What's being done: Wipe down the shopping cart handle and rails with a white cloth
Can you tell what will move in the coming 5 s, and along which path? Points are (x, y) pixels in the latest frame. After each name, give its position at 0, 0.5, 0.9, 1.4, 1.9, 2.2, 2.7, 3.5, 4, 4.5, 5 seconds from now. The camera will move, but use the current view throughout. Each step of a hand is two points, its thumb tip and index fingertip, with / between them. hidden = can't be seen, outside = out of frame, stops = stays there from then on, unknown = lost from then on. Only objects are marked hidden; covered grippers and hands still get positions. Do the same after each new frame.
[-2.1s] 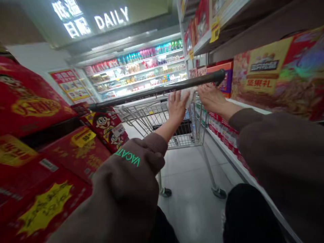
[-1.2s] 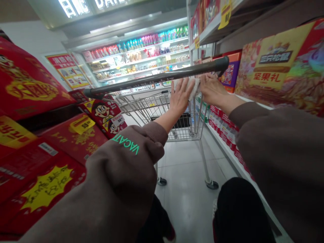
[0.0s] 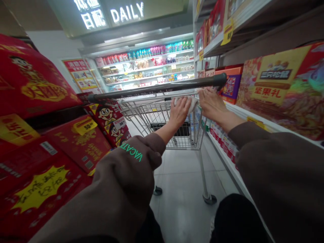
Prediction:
white cloth: (185, 105) (183, 106) (155, 108) (155, 106) (158, 108) (145, 111) (143, 113) (140, 113) (148, 128) (149, 129) (148, 126)
left hand: (184, 109)/(190, 99) (182, 112)/(189, 104) (157, 114)/(161, 105) (156, 110)/(163, 101) (160, 112)/(168, 104) (148, 115)/(154, 105) (148, 116)/(153, 108) (142, 119)/(144, 104) (150, 130)/(154, 123) (150, 131)/(154, 125) (150, 128)/(154, 122)
right hand: (203, 105)/(196, 94) (200, 106)/(195, 94) (203, 107)/(198, 92) (205, 106)/(200, 90) (179, 116)/(174, 101) (181, 115)/(177, 102) (181, 116)/(177, 102) (175, 119)/(172, 105) stops

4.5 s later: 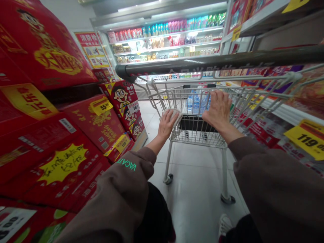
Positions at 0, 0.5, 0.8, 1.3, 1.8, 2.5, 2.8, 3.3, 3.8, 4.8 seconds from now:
white cloth: (172, 117) (171, 114) (180, 102) (185, 108) (192, 115) (204, 118) (216, 104) (242, 101) (251, 102) (232, 127)
metal shopping cart: (199, 109) (198, 109) (199, 110) (202, 110) (201, 111) (202, 109) (203, 109) (206, 108) (208, 107) (204, 108)
left hand: (174, 119)/(178, 113) (174, 116)/(178, 109) (184, 108)/(189, 100) (189, 113)/(193, 105) (195, 120)/(202, 113) (212, 121)/(216, 113) (225, 111)/(233, 100) (250, 110)/(265, 97) (262, 112)/(274, 98) (237, 131)/(251, 126)
right hand: (207, 110)/(208, 91) (209, 107)/(207, 93) (208, 109)/(207, 93) (207, 111)/(205, 93) (208, 109)/(203, 98) (249, 107)/(242, 89) (262, 111)/(257, 88) (282, 118)/(303, 89) (297, 109)/(285, 92) (311, 105)/(282, 96)

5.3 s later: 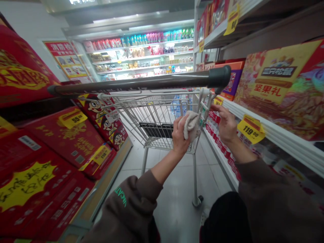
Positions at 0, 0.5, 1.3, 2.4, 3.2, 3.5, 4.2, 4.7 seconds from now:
white cloth: (190, 124) (180, 150) (177, 160) (163, 148) (180, 133) (186, 131) (175, 135) (171, 133)
left hand: (190, 126)/(188, 116) (176, 144)/(174, 138) (175, 161)/(181, 160) (169, 148)/(164, 142) (185, 136)/(191, 131) (189, 135)/(194, 130) (173, 138)/(178, 128) (176, 138)/(181, 136)
right hand: (220, 111)/(208, 105) (180, 165)/(183, 146) (182, 162)/(180, 162) (197, 151)/(199, 133) (202, 107)/(203, 104) stops

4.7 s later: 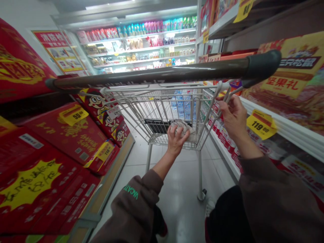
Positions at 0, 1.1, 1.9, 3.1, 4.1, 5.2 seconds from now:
white cloth: (179, 129) (169, 130) (161, 120) (149, 121) (147, 128) (141, 131)
metal shopping cart: (168, 110) (167, 111) (171, 113) (174, 113) (176, 113) (178, 115)
left hand: (184, 134)/(190, 132) (168, 133)/(174, 129) (156, 126)/(163, 118) (147, 127)/(152, 118) (143, 134)/(149, 125) (143, 140)/(144, 129)
right hand: (220, 102)/(220, 100) (192, 118)/(197, 105) (197, 119)/(205, 105) (170, 118)/(181, 106) (179, 118)/(185, 105) (183, 120)/(190, 106)

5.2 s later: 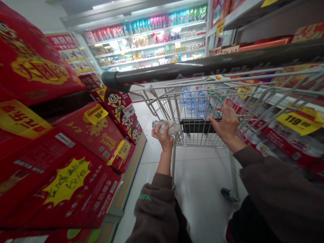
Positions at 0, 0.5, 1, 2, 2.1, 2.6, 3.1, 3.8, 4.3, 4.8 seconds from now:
white cloth: (166, 128) (169, 125) (169, 126) (178, 136) (178, 133) (186, 134) (189, 133) (194, 136) (200, 141) (210, 137)
metal shopping cart: (206, 109) (209, 110) (207, 108) (209, 109) (210, 109) (210, 108) (210, 108) (213, 107) (214, 108) (216, 106)
left hand: (168, 136)/(168, 125) (170, 134)/(171, 123) (170, 133)/(171, 123) (178, 140)/(181, 136) (178, 136)/(180, 132) (186, 137)/(189, 133) (190, 137)/(195, 133) (197, 139)/(202, 135) (201, 143)/(207, 140) (209, 139)/(215, 134)
right hand: (214, 115)/(223, 99) (199, 123)/(199, 109) (195, 130)/(191, 118) (203, 132)/(195, 118) (202, 133)/(195, 118) (204, 130)/(196, 119) (205, 129)/(196, 121) (209, 131)/(199, 123) (235, 133)/(226, 115) (235, 131)/(225, 116)

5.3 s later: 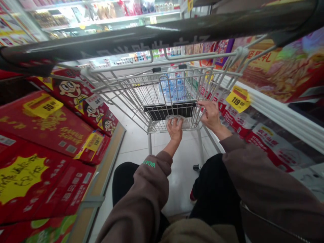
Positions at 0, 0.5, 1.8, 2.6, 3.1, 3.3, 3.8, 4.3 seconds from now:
white cloth: (177, 123) (182, 123) (200, 121) (188, 129) (185, 128) (183, 120) (181, 119) (172, 121)
left hand: (178, 124)/(182, 120) (184, 124)/(190, 120) (197, 125)/(204, 121) (189, 130)/(194, 127) (186, 130)/(191, 127) (184, 124)/(188, 119) (180, 124)/(183, 118) (171, 124)/(175, 120)
right hand: (205, 113)/(197, 103) (214, 111)/(224, 93) (214, 114)/(219, 97) (202, 121)/(202, 109) (200, 122)/(197, 110) (196, 122)/(192, 111) (195, 121)/(193, 110) (191, 121)/(189, 110)

